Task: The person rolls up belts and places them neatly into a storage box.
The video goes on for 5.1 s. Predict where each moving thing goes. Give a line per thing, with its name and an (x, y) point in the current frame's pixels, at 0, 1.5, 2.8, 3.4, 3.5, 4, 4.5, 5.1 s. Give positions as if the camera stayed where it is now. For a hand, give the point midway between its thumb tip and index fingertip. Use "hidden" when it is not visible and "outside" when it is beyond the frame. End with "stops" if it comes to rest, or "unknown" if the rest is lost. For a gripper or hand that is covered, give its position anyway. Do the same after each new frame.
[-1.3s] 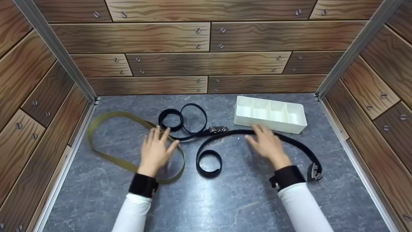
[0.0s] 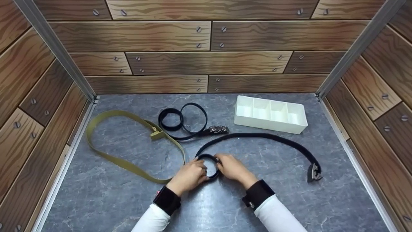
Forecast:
left hand: (212, 179) (208, 179) (207, 179) (209, 178) (209, 178) (201, 164) (202, 168) (206, 170)
right hand: (221, 162) (242, 139) (242, 140) (212, 167) (210, 168) (208, 168) (211, 167) (219, 173)

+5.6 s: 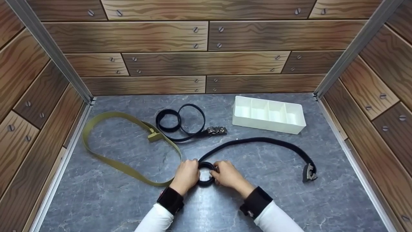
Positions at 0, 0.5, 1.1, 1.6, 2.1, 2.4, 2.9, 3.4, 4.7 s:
black belt with plain metal buckle: (238, 141) (238, 144) (236, 145) (234, 145) (232, 146) (231, 146) (229, 147) (228, 149) (223, 151)

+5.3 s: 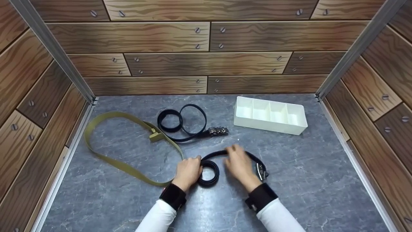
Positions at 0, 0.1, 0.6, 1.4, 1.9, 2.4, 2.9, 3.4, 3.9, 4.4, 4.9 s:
black belt with plain metal buckle: (219, 153) (220, 153) (222, 158) (219, 143) (219, 144) (221, 144) (220, 145) (219, 145) (218, 147) stops
right hand: (231, 156) (242, 154) (264, 161) (265, 155) (257, 154) (219, 169) (217, 164) (222, 170) (220, 169) (221, 168) (224, 171)

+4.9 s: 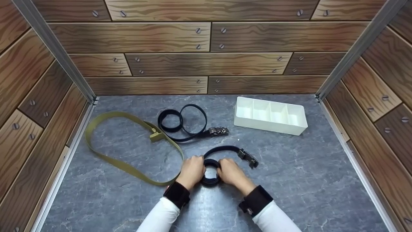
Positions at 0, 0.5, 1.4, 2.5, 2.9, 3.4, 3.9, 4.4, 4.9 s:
black belt with plain metal buckle: (218, 150) (217, 151) (215, 162) (214, 169) (214, 172) (214, 170) (211, 161) stops
left hand: (208, 166) (208, 165) (210, 166) (213, 166) (213, 166) (211, 162) (211, 153) stops
right hand: (224, 171) (224, 171) (224, 170) (222, 165) (226, 169) (230, 154) (223, 155) (221, 159) (218, 155)

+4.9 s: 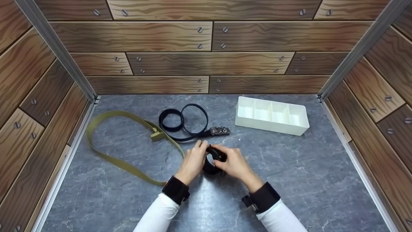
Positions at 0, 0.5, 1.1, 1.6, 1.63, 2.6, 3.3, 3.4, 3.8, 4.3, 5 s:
black belt with plain metal buckle: (214, 160) (218, 160) (239, 124) (250, 102) (250, 102) (247, 108) (244, 113) (244, 113) (244, 112) (244, 111) (247, 113)
olive green canvas belt: (117, 161) (117, 161) (117, 161) (117, 161) (117, 161) (117, 161) (117, 161) (117, 161) (117, 161) (117, 161) (126, 163)
left hand: (214, 151) (216, 155) (210, 168) (209, 173) (209, 173) (209, 173) (209, 173) (209, 173) (209, 173) (208, 170) (198, 177)
right hand: (219, 155) (224, 153) (245, 120) (258, 99) (258, 99) (252, 108) (250, 112) (250, 112) (250, 112) (247, 112) (210, 161)

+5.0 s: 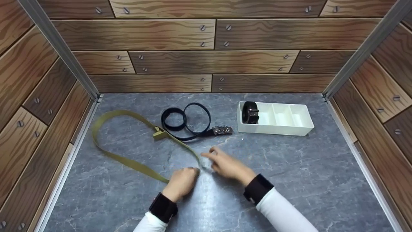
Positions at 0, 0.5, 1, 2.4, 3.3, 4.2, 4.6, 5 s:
olive green canvas belt: (129, 162) (153, 167) (197, 167) (203, 168) (209, 171) stops
left hand: (200, 177) (209, 175) (175, 166) (201, 166) (164, 142) (169, 148) (175, 148) (203, 168)
right hand: (213, 161) (233, 175) (277, 171) (234, 187) (251, 171) (252, 169) (247, 164) (230, 150)

